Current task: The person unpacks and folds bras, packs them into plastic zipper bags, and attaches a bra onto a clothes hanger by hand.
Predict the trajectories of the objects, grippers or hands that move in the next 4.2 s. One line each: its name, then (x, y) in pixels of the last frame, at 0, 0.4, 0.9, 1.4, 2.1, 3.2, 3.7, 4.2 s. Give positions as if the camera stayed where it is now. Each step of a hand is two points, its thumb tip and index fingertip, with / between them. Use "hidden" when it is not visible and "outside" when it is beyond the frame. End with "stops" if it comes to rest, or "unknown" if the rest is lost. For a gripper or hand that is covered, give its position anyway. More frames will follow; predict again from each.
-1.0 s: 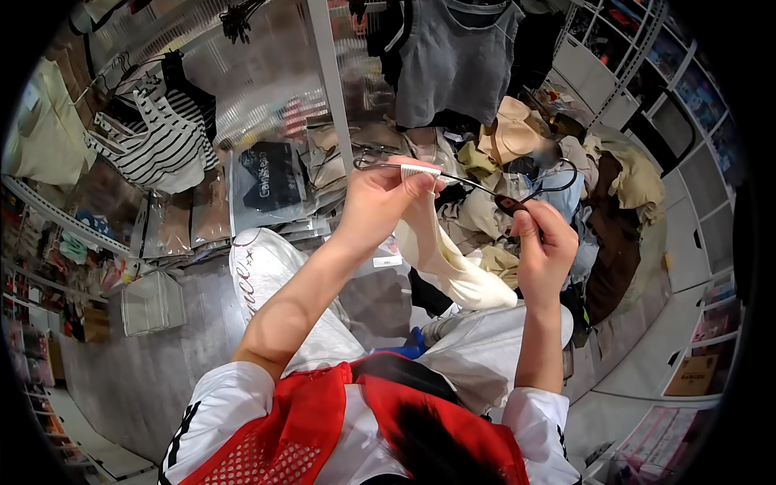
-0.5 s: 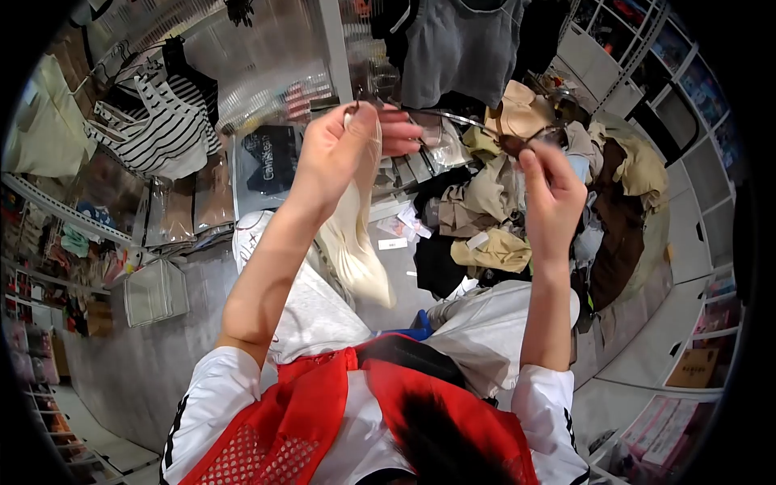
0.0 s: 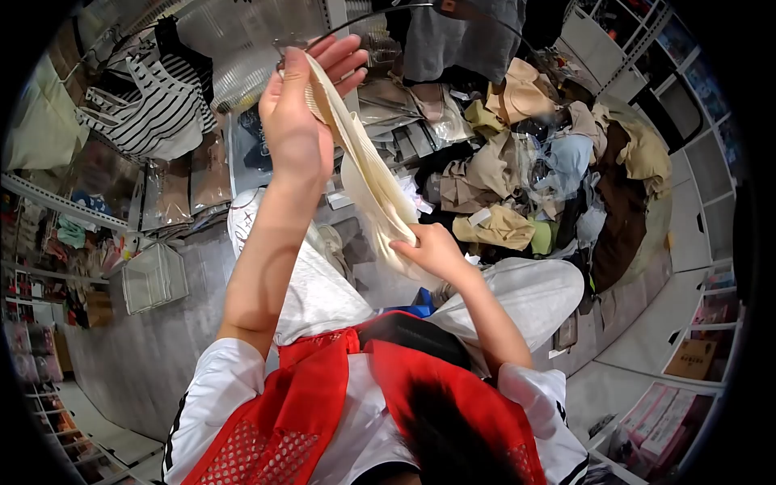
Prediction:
cream strapless bra: (364, 176) (380, 185) (412, 216) (434, 218) (420, 217) (427, 219) (443, 223) (428, 215)
metal clip hanger with brown label: (451, 7) (411, 1) (370, 36) (386, 80) (410, 85) (405, 84) (411, 74) (385, 66)
left hand: (289, 47)/(330, 41) (253, 58)/(293, 47) (225, 95)/(257, 82) (225, 120)/(259, 112) (257, 132)/(287, 123) (252, 138)/(283, 124) (261, 136)/(290, 121) (254, 142)/(283, 124)
right hand: (396, 246)/(402, 236) (507, 254)/(496, 226) (564, 201)/(570, 187) (575, 153)/(564, 140) (579, 136)/(551, 126) (577, 125)/(544, 109) (587, 123)/(562, 102) (548, 125)/(543, 118)

